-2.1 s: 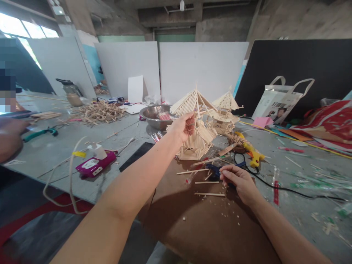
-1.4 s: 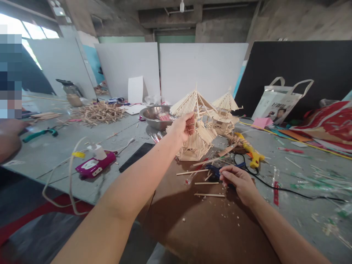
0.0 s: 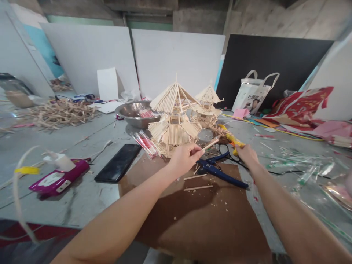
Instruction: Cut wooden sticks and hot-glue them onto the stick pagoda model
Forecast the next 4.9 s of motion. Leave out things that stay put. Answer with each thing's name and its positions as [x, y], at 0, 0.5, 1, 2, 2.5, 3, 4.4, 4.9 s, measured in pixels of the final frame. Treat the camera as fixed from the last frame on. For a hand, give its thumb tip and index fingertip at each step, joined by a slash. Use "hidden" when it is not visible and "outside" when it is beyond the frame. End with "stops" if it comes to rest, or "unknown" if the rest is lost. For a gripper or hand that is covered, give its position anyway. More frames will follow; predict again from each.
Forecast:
yellow hot glue gun: [235, 142] [240, 141] [241, 140] [242, 139] [243, 139] [227, 151] [223, 153] [225, 152]
thin wooden stick: [210, 145] [206, 147] [203, 147] [203, 150] [203, 150] [201, 148] stops
left hand: [203, 153]/[203, 156] [198, 154]/[197, 158] [196, 154]/[195, 157] [196, 156]/[195, 158] [196, 156]/[194, 158] [194, 154]/[192, 156] stops

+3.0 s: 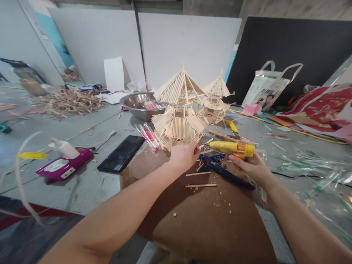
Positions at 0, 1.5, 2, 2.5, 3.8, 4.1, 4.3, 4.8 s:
yellow hot glue gun: [235, 149] [230, 150] [233, 149] [236, 147] [240, 144] [241, 143] [249, 138] [235, 122]
thin wooden stick: [205, 144] [205, 143] [205, 143] [204, 143] [204, 143] [205, 143] [205, 136] [185, 117]
left hand: [198, 150]/[195, 151] [199, 150]/[195, 150] [198, 150]/[195, 150] [198, 149]/[195, 149] [198, 149]/[195, 150] [198, 149]/[195, 151] [199, 145]/[197, 147] [186, 125]/[185, 132]
right hand: [229, 158]/[226, 151] [224, 159]/[224, 157] [227, 158]/[228, 158] [231, 155]/[232, 154] [235, 150]/[236, 157] [235, 149]/[237, 157] [242, 141]/[241, 149] unknown

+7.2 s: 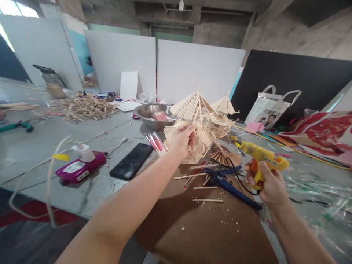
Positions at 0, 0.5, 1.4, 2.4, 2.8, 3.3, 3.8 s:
yellow hot glue gun: [262, 158] [259, 160] [256, 160] [255, 160] [254, 161] [256, 160] [252, 162]
thin wooden stick: [196, 117] [196, 113] [196, 111] [198, 109] stops
thin wooden stick: [190, 176] [190, 176] [190, 176] [190, 176] [190, 176] [190, 176] [204, 174]
left hand: [196, 125]/[194, 131] [196, 120]/[194, 127] [196, 118]/[193, 123] [200, 123]/[196, 127] [196, 121]/[193, 129] [203, 132]/[202, 145] [200, 177]/[199, 177]
right hand: [262, 163]/[252, 163] [257, 165]/[249, 166] [253, 166]/[246, 166] [252, 167]/[245, 167] [252, 167]/[245, 167] [254, 166]/[247, 165] [249, 165]/[243, 166]

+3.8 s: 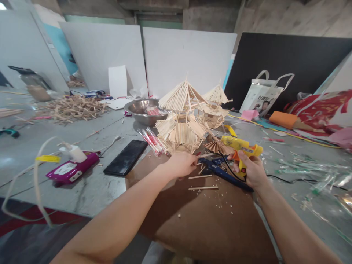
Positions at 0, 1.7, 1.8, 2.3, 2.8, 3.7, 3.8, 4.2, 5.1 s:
yellow hot glue gun: [242, 148] [238, 150] [239, 149] [238, 149] [238, 148] [239, 148] [238, 148] [238, 149] [258, 147]
thin wooden stick: [197, 164] [183, 116] [183, 113] [184, 108] [184, 106] [184, 105] [184, 105] [185, 106] [187, 124]
left hand: [193, 168]/[193, 168] [182, 126]/[186, 126] [182, 123]/[186, 123] [184, 117]/[187, 119] [184, 115]/[186, 117] [184, 115]/[186, 115] [184, 115]/[187, 116] [183, 115]/[187, 116] [187, 129]/[188, 135]
right hand: [239, 152]/[234, 154] [236, 154]/[231, 156] [236, 155]/[231, 156] [236, 155]/[230, 155] [236, 154]/[230, 154] [236, 154]/[231, 155] [235, 154]/[231, 156] [235, 154]/[230, 155] [249, 147]/[249, 153]

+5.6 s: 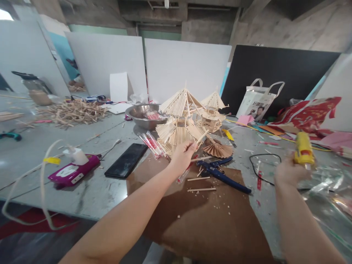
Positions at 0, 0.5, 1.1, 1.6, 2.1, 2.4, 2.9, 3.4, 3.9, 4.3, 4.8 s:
yellow hot glue gun: [242, 153] [233, 156] [240, 161] stops
blue cutting pliers: [217, 171] [217, 171] [216, 171] [225, 151] [234, 148] [236, 149] [240, 152] [218, 156] [213, 161] stops
thin wooden stick: [201, 138] [204, 144] [203, 143] [204, 143] [210, 149] [210, 146] [213, 150] [210, 147] [212, 151] stops
left hand: [197, 144]/[198, 151] [200, 149]/[200, 154] [199, 149]/[200, 155] [199, 149]/[200, 155] [207, 155]/[207, 159] [208, 155]/[208, 161] [207, 157]/[208, 161] [203, 154]/[204, 158] [203, 159]/[206, 163] [205, 159]/[207, 163] [206, 158]/[209, 162]

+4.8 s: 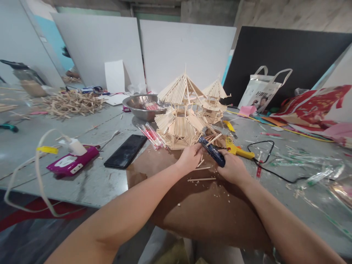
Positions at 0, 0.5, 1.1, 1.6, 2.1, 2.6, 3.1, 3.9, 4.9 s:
left hand: [206, 148]/[209, 152] [206, 148]/[210, 150] [205, 148]/[208, 150] [209, 148]/[209, 154] [201, 151]/[203, 151] [208, 150]/[211, 154] [207, 152]/[205, 159] stops

